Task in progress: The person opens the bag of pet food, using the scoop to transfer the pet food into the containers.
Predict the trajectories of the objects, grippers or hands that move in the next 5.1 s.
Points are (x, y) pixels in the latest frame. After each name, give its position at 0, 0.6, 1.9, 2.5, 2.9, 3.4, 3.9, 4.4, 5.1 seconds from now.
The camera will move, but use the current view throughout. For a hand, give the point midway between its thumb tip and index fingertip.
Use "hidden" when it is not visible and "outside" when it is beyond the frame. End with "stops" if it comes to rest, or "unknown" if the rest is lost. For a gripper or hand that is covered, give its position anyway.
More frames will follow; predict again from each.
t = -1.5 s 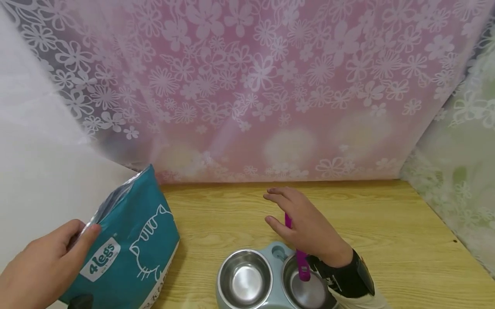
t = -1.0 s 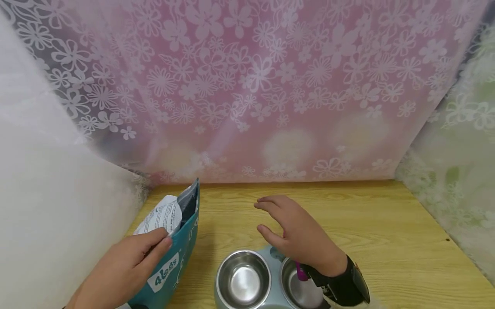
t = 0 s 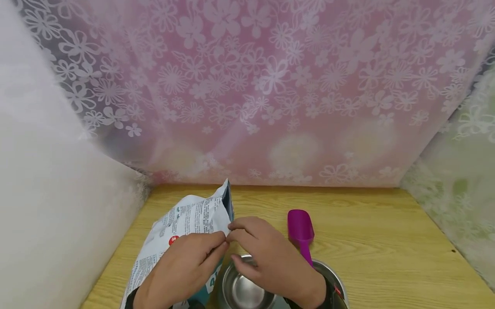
teal and white pet food bag: (184, 240) (197, 235) (192, 243) (199, 242) (203, 245) (204, 245) (202, 247) stops
magenta plastic scoop: (302, 239) (302, 239) (302, 239) (302, 239) (302, 239) (302, 239) (301, 240) (298, 236) (296, 178)
right hand: (233, 248) (240, 247) (239, 264) (242, 267) (240, 268) (301, 231) (305, 261) (312, 253) (337, 188)

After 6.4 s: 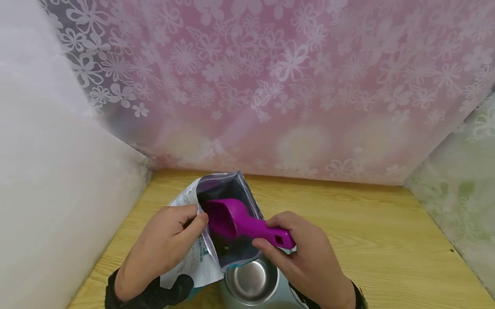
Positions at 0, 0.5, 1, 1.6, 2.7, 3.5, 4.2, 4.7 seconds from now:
magenta plastic scoop: (244, 224) (237, 226) (236, 230) (238, 230) (233, 231) (233, 217) (237, 209) (244, 206)
left hand: (203, 223) (209, 225) (211, 226) (209, 226) (196, 225) (189, 222) (186, 220) (181, 219)
right hand: (264, 236) (242, 233) (242, 231) (244, 220) (243, 232) (257, 219) (271, 211) (288, 206)

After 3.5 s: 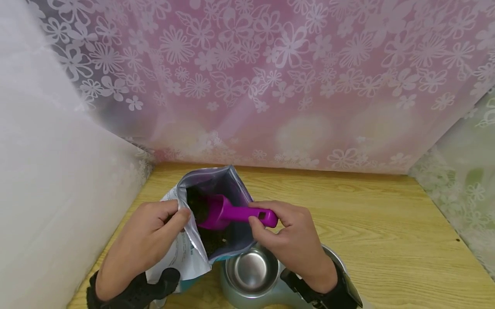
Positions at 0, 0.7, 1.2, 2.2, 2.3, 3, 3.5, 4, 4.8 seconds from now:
magenta plastic scoop: (228, 213) (232, 205) (240, 202) (257, 199) (263, 199) (297, 204) (353, 210) (350, 232) (308, 246)
left hand: (183, 219) (180, 217) (175, 217) (172, 216) (172, 216) (177, 216) stops
right hand: (253, 215) (267, 207) (285, 201) (318, 196) (325, 196) (377, 197) (440, 204) (422, 218) (355, 228)

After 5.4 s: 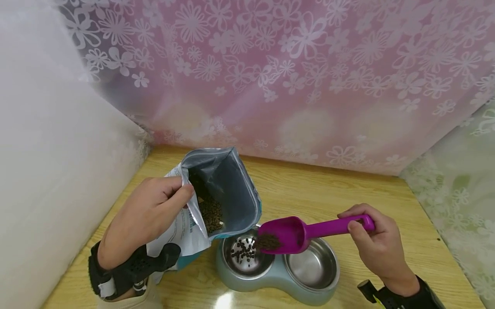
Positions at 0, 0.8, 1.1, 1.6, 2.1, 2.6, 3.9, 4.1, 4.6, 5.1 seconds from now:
teal and white pet food bag: (203, 210) (203, 210) (206, 211) (205, 212) (213, 210) stops
magenta plastic scoop: (306, 233) (337, 217) (334, 185) (239, 203) (234, 211) (237, 212) (228, 217) (228, 217) (234, 196) (250, 192)
left hand: (186, 195) (185, 196) (191, 197) (192, 203) (200, 206) (204, 207) (203, 207) (203, 206) (196, 204) (198, 203)
right hand: (348, 218) (403, 203) (412, 179) (260, 213) (244, 220) (245, 217) (243, 216) (244, 215) (276, 194) (303, 182)

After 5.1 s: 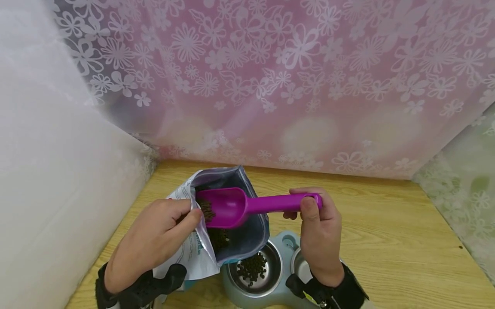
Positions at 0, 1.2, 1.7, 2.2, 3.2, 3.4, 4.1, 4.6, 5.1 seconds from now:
magenta plastic scoop: (247, 206) (271, 205) (279, 207) (281, 205) (295, 203) (310, 204) (385, 225) (409, 241) (407, 245)
right hand: (300, 194) (333, 185) (338, 183) (338, 182) (355, 181) (368, 183) (441, 198) (467, 208) (465, 210)

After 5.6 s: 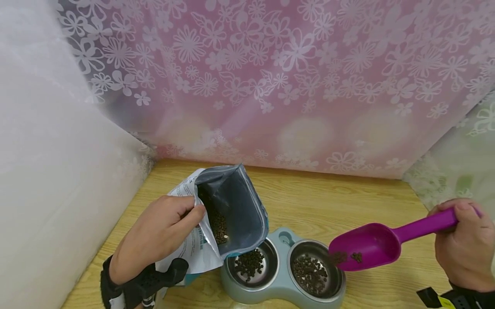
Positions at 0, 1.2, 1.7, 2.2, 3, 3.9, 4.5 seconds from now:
magenta plastic scoop: (396, 238) (370, 218) (278, 219) (256, 231) (244, 228) (240, 237) (247, 228)
left hand: (198, 216) (198, 216) (198, 218) (201, 218) (209, 221) (207, 224) (204, 223)
right hand: (448, 205) (435, 192) (344, 220) (279, 245) (261, 222) (276, 209) (291, 199)

